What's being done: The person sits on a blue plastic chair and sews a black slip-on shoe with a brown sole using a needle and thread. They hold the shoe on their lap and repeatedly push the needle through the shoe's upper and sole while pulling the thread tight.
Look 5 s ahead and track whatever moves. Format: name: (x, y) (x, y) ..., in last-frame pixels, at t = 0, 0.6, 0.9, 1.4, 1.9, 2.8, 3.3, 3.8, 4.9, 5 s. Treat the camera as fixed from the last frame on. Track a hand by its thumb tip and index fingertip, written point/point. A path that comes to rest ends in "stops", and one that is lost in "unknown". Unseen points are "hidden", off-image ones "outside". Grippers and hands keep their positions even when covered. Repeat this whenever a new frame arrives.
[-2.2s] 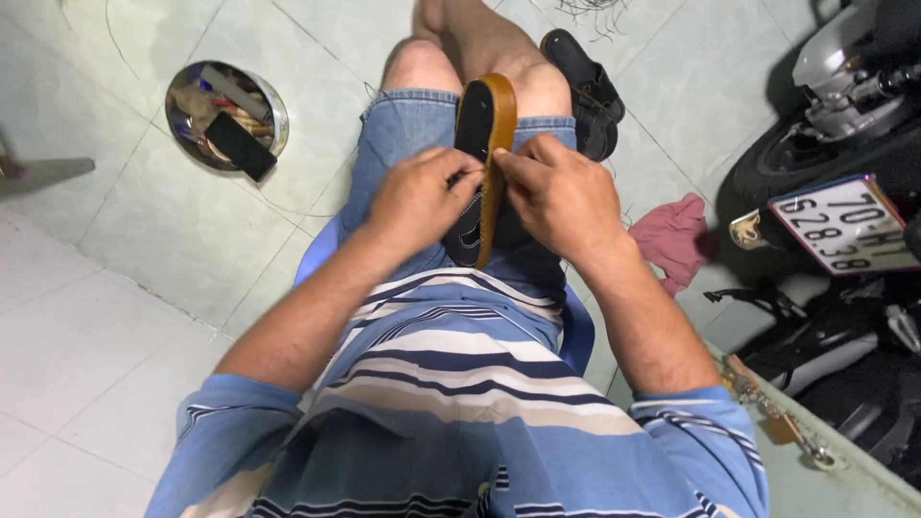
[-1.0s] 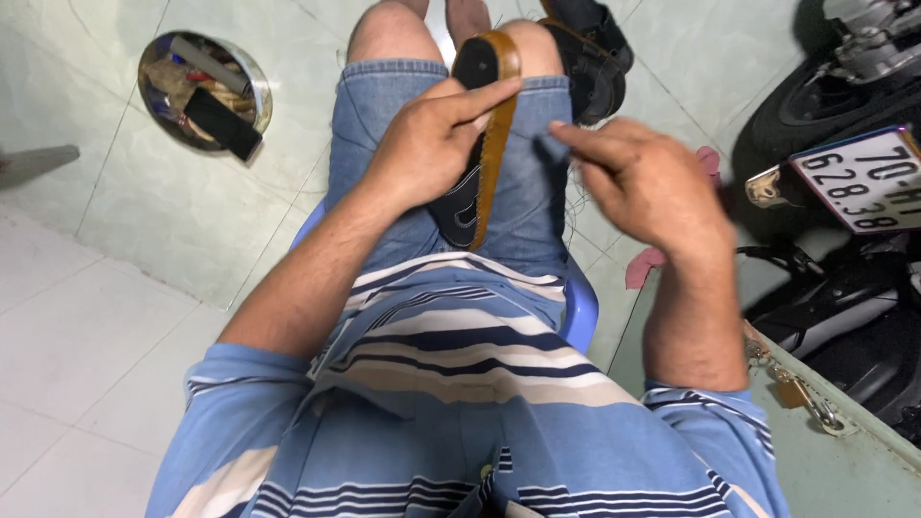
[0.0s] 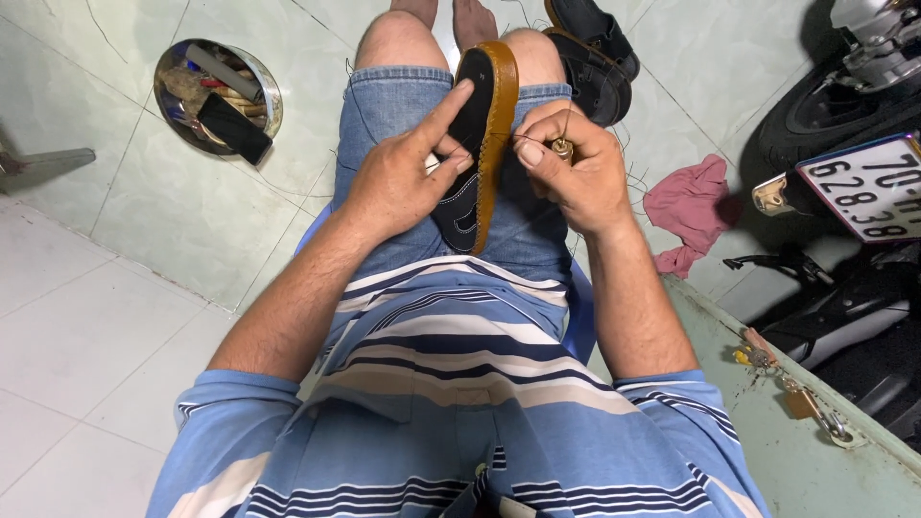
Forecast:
wooden-handled sewing awl: (561, 147) (511, 161) (571, 110) (555, 137) (553, 143) (549, 108) (497, 133) (507, 125) stops
black sewing thread: (518, 138) (459, 156) (480, 128) (517, 128) (508, 136) (370, 92) (363, 115) (356, 139) (467, 138) (475, 137)
left hand: (464, 166)/(465, 84) (450, 172)/(453, 102) (444, 121)/(453, 95) (428, 170)/(442, 166) (459, 150)/(459, 108) (255, 57)/(267, 75) (462, 158)/(467, 128) (491, 139)/(498, 127) (471, 124)/(482, 100) (474, 135)/(489, 99)
right hand: (530, 143)/(530, 147) (476, 157)/(463, 138) (551, 95)/(543, 98) (520, 133)/(530, 96) (514, 131)/(508, 129) (556, 139)/(534, 103) (514, 152)/(497, 134) (534, 142)/(509, 124) (520, 145)/(511, 123) (519, 144)/(511, 121)

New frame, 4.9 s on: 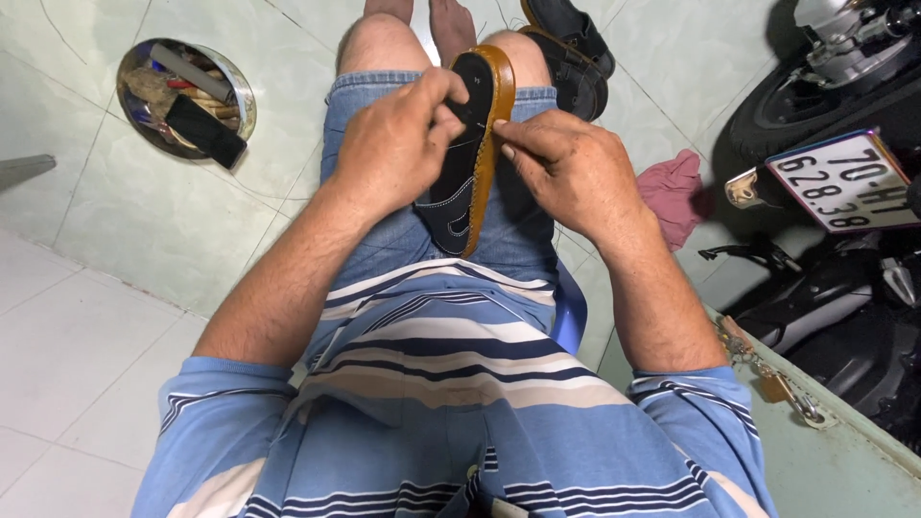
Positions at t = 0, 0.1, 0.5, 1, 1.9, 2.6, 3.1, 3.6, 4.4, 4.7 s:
wooden-handled sewing awl: (498, 131) (497, 131) (551, 143) (577, 127) (693, 102) (542, 141) (545, 152) (551, 106) (489, 125) (502, 120)
black sewing thread: (453, 142) (462, 142) (519, 136) (525, 127) (497, 146) (498, 139) (500, 146) (304, 79) (334, 116) (350, 134)
left hand: (458, 129)/(468, 105) (460, 140)/(475, 104) (481, 127)/(510, 96) (462, 168)/(463, 93) (436, 131)/(445, 116) (415, 157)/(435, 151) (457, 135)/(469, 109) (150, 23)/(163, 14) (472, 140)/(475, 124) (482, 135)/(488, 124)
right hand: (507, 149)/(497, 128) (507, 149)/(497, 126) (572, 166)/(553, 120) (545, 121)/(546, 130) (732, 37)/(726, 41) (505, 138)/(501, 132) (505, 145)/(508, 145) (563, 141)/(541, 96) (516, 138)/(494, 125) (536, 135)/(507, 121)

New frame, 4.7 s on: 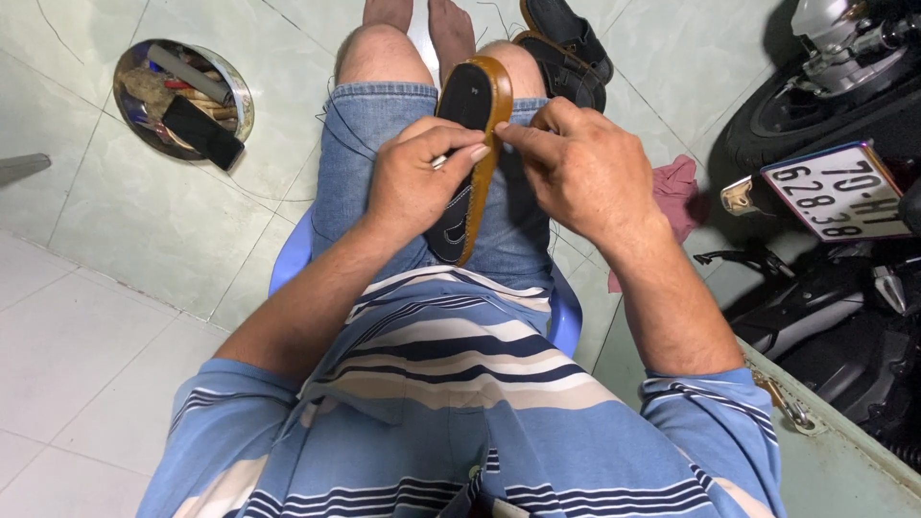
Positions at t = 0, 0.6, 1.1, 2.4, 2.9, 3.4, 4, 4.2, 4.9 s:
black slip-on shoe with brown sole: (469, 158) (469, 146) (485, 155) (475, 177) (472, 174) (472, 183) (469, 178) (469, 178) (464, 172)
wooden-handled sewing awl: (499, 134) (522, 135) (547, 152) (577, 144) (550, 160) (522, 151) (549, 149) (556, 151) (555, 165)
black sewing thread: (345, 137) (345, 137) (345, 137) (536, 138) (507, 156) (461, 148) (509, 138) (514, 142) (503, 160)
left hand: (479, 148)/(486, 137) (501, 159)/(510, 144) (514, 179)/(528, 156) (487, 135)/(515, 100) (457, 175)/(463, 103) (448, 145)/(452, 104) (431, 177)/(442, 176) (386, 176)/(409, 189) (451, 148)/(459, 116)
right hand: (533, 149)/(504, 135) (530, 146)/(518, 136) (549, 159)/(545, 145) (595, 165)/(573, 131) (508, 160)/(516, 169) (484, 145)/(484, 142) (520, 140)/(524, 119) (514, 143)/(512, 135) (511, 167)/(512, 159)

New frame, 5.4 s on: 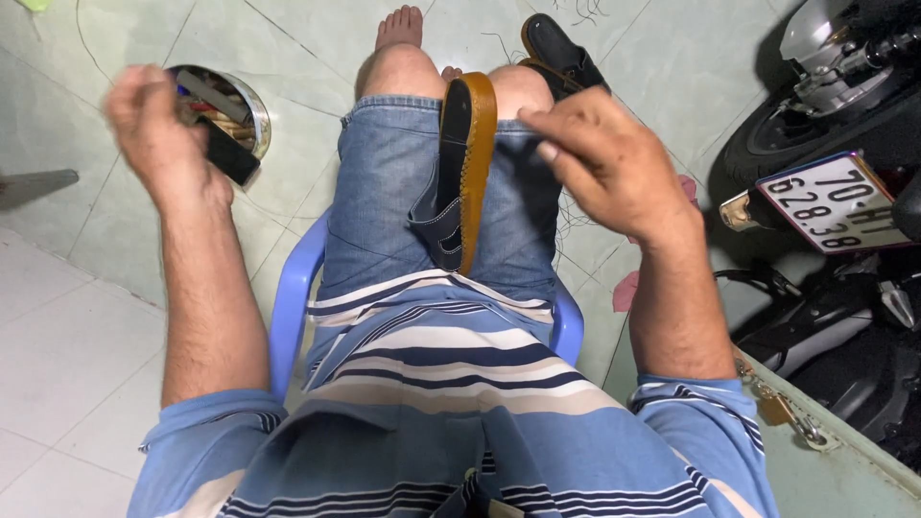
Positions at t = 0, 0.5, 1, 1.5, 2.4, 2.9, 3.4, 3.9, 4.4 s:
black slip-on shoe with brown sole: (459, 174) (459, 172) (468, 161) (471, 145) (473, 159) (481, 165) (474, 169) (491, 182) (479, 151)
wooden-handled sewing awl: (532, 128) (487, 140) (502, 134) (525, 131) (508, 127) (508, 131) (571, 130) (572, 134) (710, 187)
black sewing thread: (331, 119) (345, 134) (363, 152) (363, 152) (433, 136) (469, 127) (530, 130) (514, 152) (504, 166)
left hand: (178, 83)/(159, 68) (468, 162)/(467, 139) (482, 149)/(486, 138) (504, 144)/(508, 132) (465, 152)/(467, 148) (475, 130)/(481, 106) (481, 116)/(510, 88) (502, 181)/(504, 107) (486, 207)/(461, 141)
right hand: (549, 154)/(524, 116) (515, 159)/(491, 143) (536, 149)/(507, 132) (543, 139)/(522, 125) (518, 137)/(506, 126) (519, 149)/(507, 126) (598, 155)/(572, 117) (585, 137)/(602, 91) (702, 167)/(706, 164)

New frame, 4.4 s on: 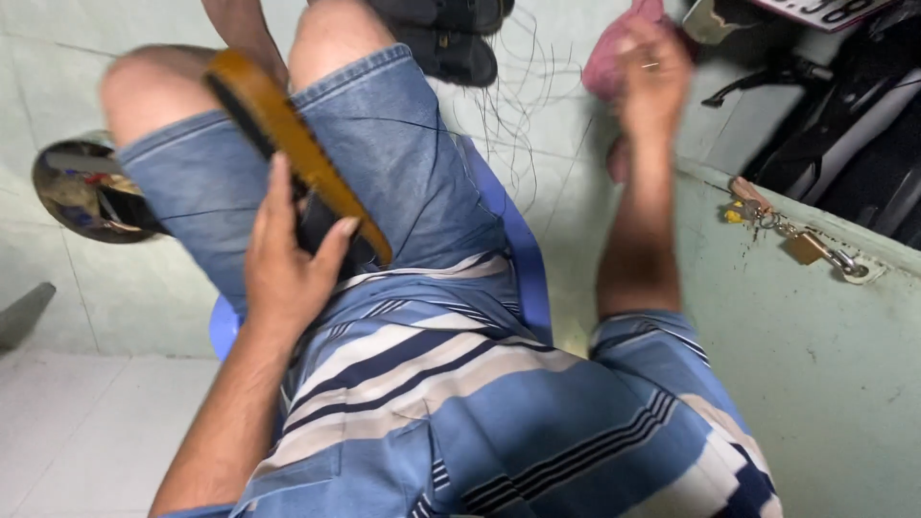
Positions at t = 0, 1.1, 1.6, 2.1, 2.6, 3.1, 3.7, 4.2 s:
black slip-on shoe with brown sole: (299, 165) (262, 170) (144, 313) (337, 265) (328, 223) (278, 285) stops
wooden-handled sewing awl: (649, 65) (508, 147) (443, 317) (472, 318) (465, 296) (419, 325) (391, 345) (377, 279)
black sewing thread: (396, 127) (386, 92) (408, 220) (421, 296) (421, 266) (390, 298) (368, 332) (346, 243)
left hand: (343, 224)/(273, 162) (291, 219)/(250, 221) (222, 360)/(197, 375) (315, 330)/(290, 283) (325, 283)/(323, 246) (357, 375)/(322, 326) (250, 356)/(250, 320) (298, 294)/(251, 248)
right hand: (631, 42)/(637, 34) (451, 142)/(441, 112) (423, 321)/(410, 304) (439, 319)/(434, 308) (431, 303)/(428, 296) (380, 336)/(376, 328) (359, 370)/(353, 355) (334, 293)/(327, 278)

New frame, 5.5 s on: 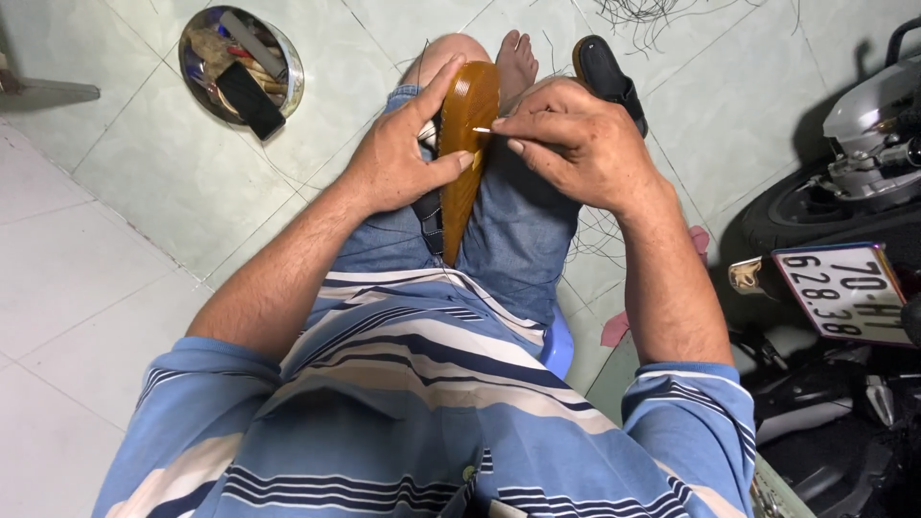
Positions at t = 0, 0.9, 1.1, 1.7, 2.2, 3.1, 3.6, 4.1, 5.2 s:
wooden-handled sewing awl: (498, 131) (499, 126) (498, 127) (500, 130) (507, 133) (508, 140) (505, 141) (491, 132) (488, 147)
black sewing thread: hidden (407, 86) (407, 86) (407, 86) (407, 86) (407, 86) (452, 146) (438, 140) hidden
left hand: (466, 157)/(458, 55) (489, 165)/(482, 64) (493, 164)/(484, 64) (481, 165)/(478, 64) (488, 167)/(484, 65) (486, 170)/(480, 67) (416, 154)/(426, 139) (401, 155)/(407, 148) (425, 158)/(498, 107)
right hand: (515, 137)/(497, 126) (515, 132)/(498, 123) (506, 130)/(499, 125) (493, 128)/(493, 122) (496, 132)/(498, 128) (498, 133)/(504, 133) (497, 149)/(502, 123) (488, 139)/(489, 118) (498, 161)/(485, 134)

